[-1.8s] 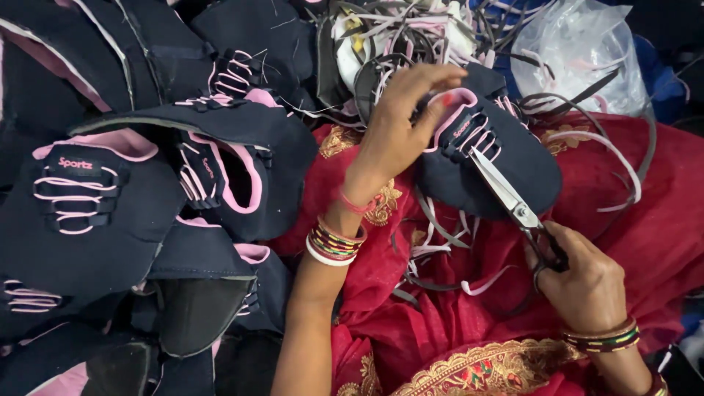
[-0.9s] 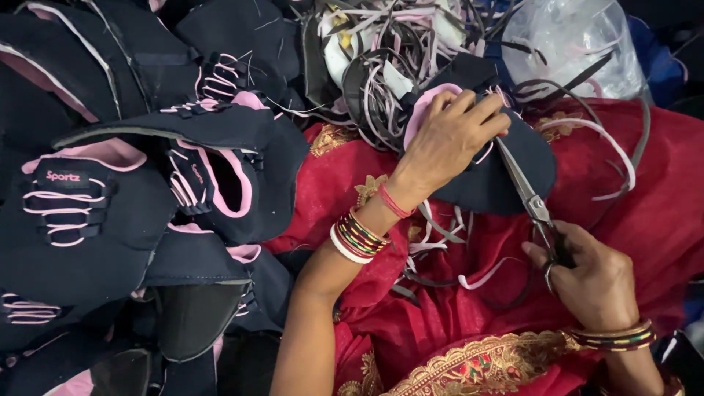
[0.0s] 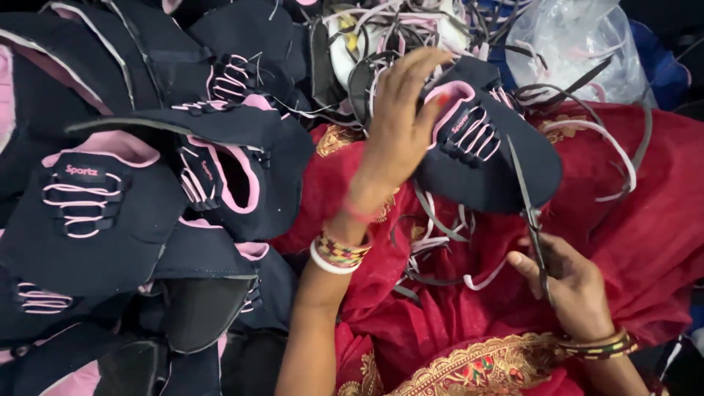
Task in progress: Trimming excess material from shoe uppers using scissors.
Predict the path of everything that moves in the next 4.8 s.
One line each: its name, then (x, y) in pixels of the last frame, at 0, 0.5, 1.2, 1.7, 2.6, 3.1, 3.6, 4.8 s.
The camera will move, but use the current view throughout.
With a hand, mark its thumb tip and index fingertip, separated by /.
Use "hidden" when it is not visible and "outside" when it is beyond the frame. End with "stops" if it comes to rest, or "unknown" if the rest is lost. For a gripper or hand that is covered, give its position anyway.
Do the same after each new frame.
metal scissors with black handles: (531, 218) (529, 222) (514, 203) (525, 201) (545, 189) (517, 199) (512, 204) (526, 215)
left hand: (454, 106)/(459, 87) (450, 161)/(458, 138) (448, 128)/(448, 124) (441, 123)/(429, 111) (400, 110)/(393, 84) (426, 138)/(420, 139) (427, 151)/(425, 137) (435, 113)/(423, 93)
right hand: (516, 258)/(518, 246) (527, 255)/(553, 233) (534, 247)/(545, 212) (534, 240)/(554, 212) (537, 223)/(565, 200) (555, 246)/(552, 203) (542, 248)/(546, 208) (516, 253)/(538, 229)

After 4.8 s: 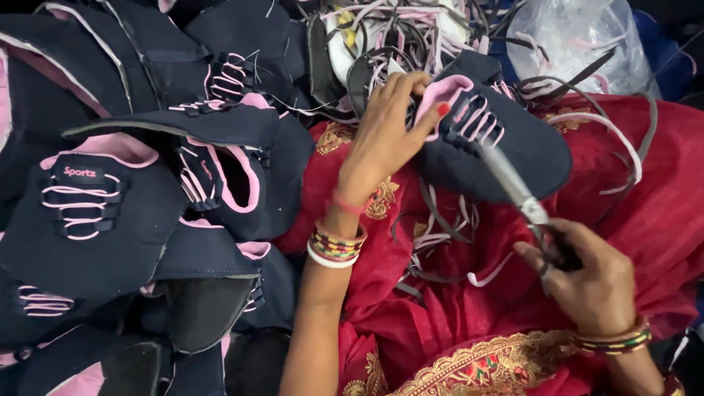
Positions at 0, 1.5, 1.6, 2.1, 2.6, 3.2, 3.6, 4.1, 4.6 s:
metal scissors with black handles: (531, 210) (555, 149) (581, 149) (558, 209) (566, 206) (564, 214) (554, 203) (559, 203) (550, 194)
navy shoe upper with pink lining: (493, 141) (487, 167) (493, 186) (505, 183) (513, 179) (507, 178) (510, 179) (516, 179) (516, 182)
left hand: (440, 105)/(428, 84) (458, 148)/(471, 122) (462, 156)/(470, 131) (473, 176)/(459, 160) (486, 155)/(474, 151) (484, 148)/(484, 139) (484, 150)/(484, 139) (476, 155)/(472, 143) (470, 154)/(472, 148)
right hand: (520, 249)/(543, 224) (537, 184)/(564, 163) (546, 188)/(574, 169) (572, 246)/(591, 214) (579, 249)/(598, 218) (595, 271)/(603, 220) (588, 254)/(591, 205) (602, 259)/(595, 212) (592, 241)/(593, 203)

